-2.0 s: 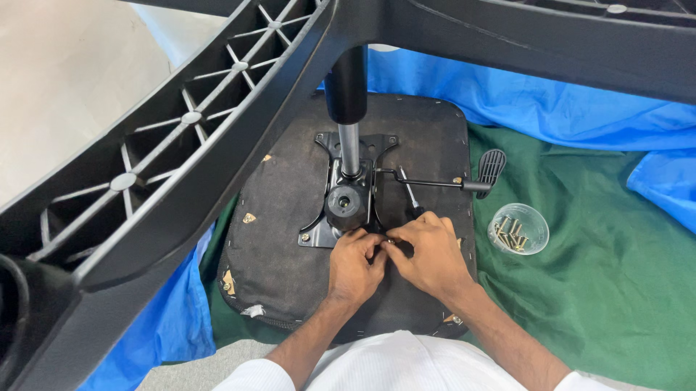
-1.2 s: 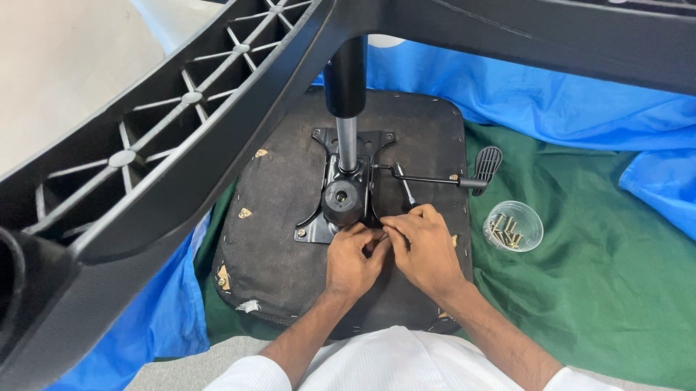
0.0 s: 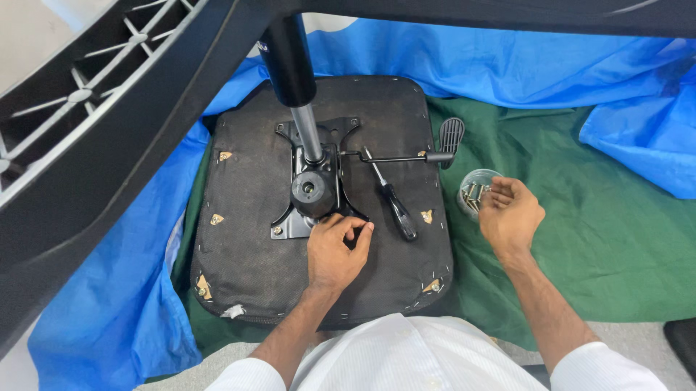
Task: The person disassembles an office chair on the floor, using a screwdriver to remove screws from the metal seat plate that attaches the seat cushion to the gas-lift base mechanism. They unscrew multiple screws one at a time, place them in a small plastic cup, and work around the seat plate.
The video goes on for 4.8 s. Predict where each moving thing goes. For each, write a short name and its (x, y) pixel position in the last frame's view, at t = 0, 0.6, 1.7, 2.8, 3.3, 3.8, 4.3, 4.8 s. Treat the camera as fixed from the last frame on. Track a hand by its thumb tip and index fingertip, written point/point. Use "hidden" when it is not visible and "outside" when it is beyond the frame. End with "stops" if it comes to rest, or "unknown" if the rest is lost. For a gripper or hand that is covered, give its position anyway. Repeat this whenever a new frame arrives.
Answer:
black-handled screwdriver: (389, 194) (389, 194) (397, 189) (297, 185) (381, 166) (402, 205) (406, 213) (407, 218)
left hand: (371, 229)/(364, 231) (369, 230)/(365, 229) (292, 236)/(270, 218) (293, 228)/(277, 227) (293, 227)/(281, 219) (289, 227)/(281, 221) stops
right hand: (487, 192)/(494, 182) (402, 212)/(418, 198) (400, 193)/(408, 177) (288, 200)/(281, 164) (393, 174)/(417, 162) (417, 222)/(440, 232) (427, 231)/(441, 238) (429, 230)/(440, 235)

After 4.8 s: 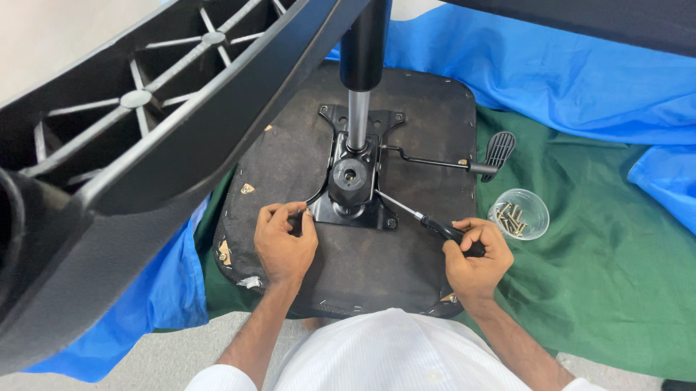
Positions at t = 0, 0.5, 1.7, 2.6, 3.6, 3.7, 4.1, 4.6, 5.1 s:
black-handled screwdriver: (433, 226) (443, 218) (406, 213) stops
left hand: (309, 215)/(304, 207) (311, 215)/(302, 210) (312, 212)/(299, 214) (313, 215)/(292, 214) (313, 209)/(299, 215) (315, 208)/(297, 218) (313, 209)/(290, 211) stops
right hand: (453, 242)/(465, 249) (462, 232)/(471, 242) (400, 251)/(415, 235) (402, 246)/(419, 231) stops

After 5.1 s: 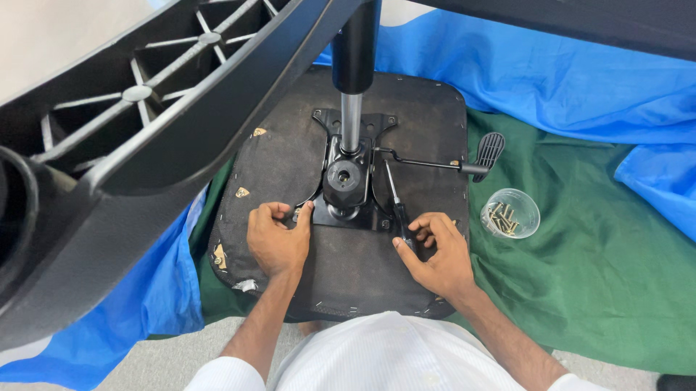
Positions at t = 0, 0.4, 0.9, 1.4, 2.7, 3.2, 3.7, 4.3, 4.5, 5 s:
chair base with gas lift and seat plate: (352, 83) (352, 83) (352, 83) (352, 83) (352, 83) (352, 83) (352, 83) (352, 83) (353, 78) (364, 61)
small metal screw: (298, 211) (297, 211) (298, 209) (295, 208) (421, 225) (509, 207) hidden hidden hidden hidden
left hand: (310, 207)/(286, 212) (309, 210)/(285, 210) (309, 209)/(294, 218) (303, 207)/(290, 211) (417, 225)/(419, 222) (387, 218)/(386, 220) (382, 219)/(376, 228) (373, 96)/(337, 75) (391, 88)/(370, 107) (399, 49)/(375, 73)
right hand: (398, 244)/(414, 229) (398, 242)/(415, 228) (398, 243)/(415, 228) (398, 243)/(414, 228) (427, 236)/(427, 226) (503, 214)/(508, 214) (444, 220)/(452, 214) (410, 241)/(416, 222) (415, 239)/(421, 223) (413, 237)/(420, 226)

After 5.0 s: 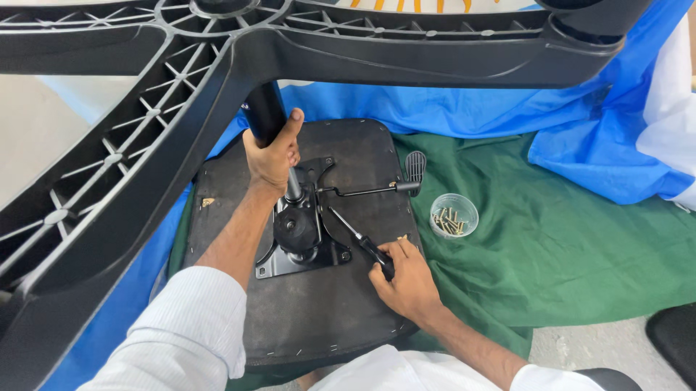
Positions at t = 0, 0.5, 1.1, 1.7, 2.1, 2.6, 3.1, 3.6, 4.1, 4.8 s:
black-handled screwdriver: (368, 244) (363, 250) (307, 323) (319, 299) (327, 283) (337, 262) (446, 215) (435, 212) (434, 212) (426, 197)
chair base with gas lift and seat plate: (271, 130) (305, 64) (375, 77) (371, 101) (377, 105) (604, 122) stops
small metal screw: (407, 237) (407, 237) (407, 237) (407, 237) (407, 237) (407, 237) (407, 237) (378, 219) (386, 219) (394, 225)
left hand: (301, 110)/(289, 134) (344, 31)/(326, 72) (412, 57)/(393, 91) (405, 80)/(392, 104) (410, 83)/(397, 100) (424, 144)/(409, 140) (320, 234)/(318, 232) (399, 235)/(397, 225) (404, 238)/(399, 234) (405, 243)/(397, 239)
right hand: (378, 266)/(382, 253) (370, 270)/(381, 254) (316, 341)/(312, 315) (288, 378)/(276, 352) (296, 371)/(284, 353) (335, 279)/(338, 259) (452, 216)/(465, 210) (443, 202)/(466, 188) (435, 206)/(455, 193) (412, 186)/(440, 195)

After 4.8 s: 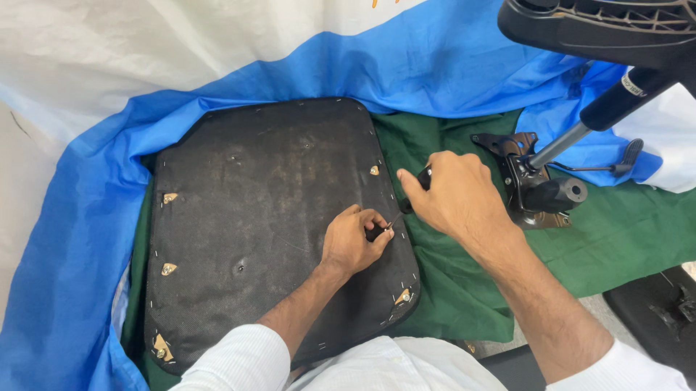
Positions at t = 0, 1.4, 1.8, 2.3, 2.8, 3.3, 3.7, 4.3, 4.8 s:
black-handled screwdriver: (418, 190) (416, 201) (422, 200) (422, 195) (422, 194) (420, 205) (419, 202) (420, 193) (423, 207)
right hand: (403, 178)/(432, 187) (404, 195)/(414, 164) (414, 182)/(431, 165) (410, 196)/(410, 157) (408, 199)/(416, 172) (420, 186)/(428, 165) (414, 186)/(427, 175) (415, 196)/(420, 165) (427, 188)/(437, 183)

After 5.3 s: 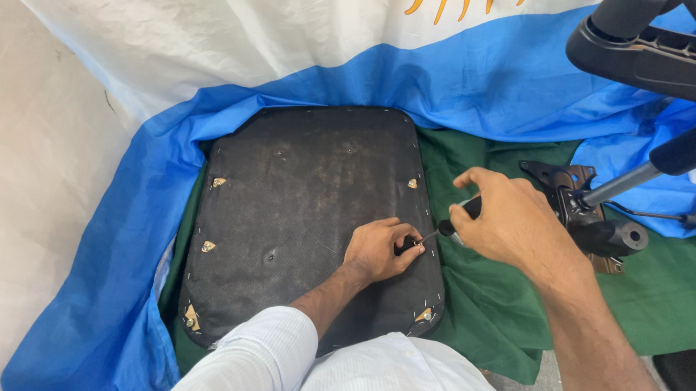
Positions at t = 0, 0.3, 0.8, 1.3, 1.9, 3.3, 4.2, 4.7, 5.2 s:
right hand: (456, 210)/(463, 189) (450, 211)/(460, 196) (449, 220)/(457, 181) (452, 210)/(472, 195) (445, 220)/(463, 190) (438, 208)/(451, 196) (441, 216)/(446, 179) (445, 219)/(450, 203) (451, 220)/(456, 180)

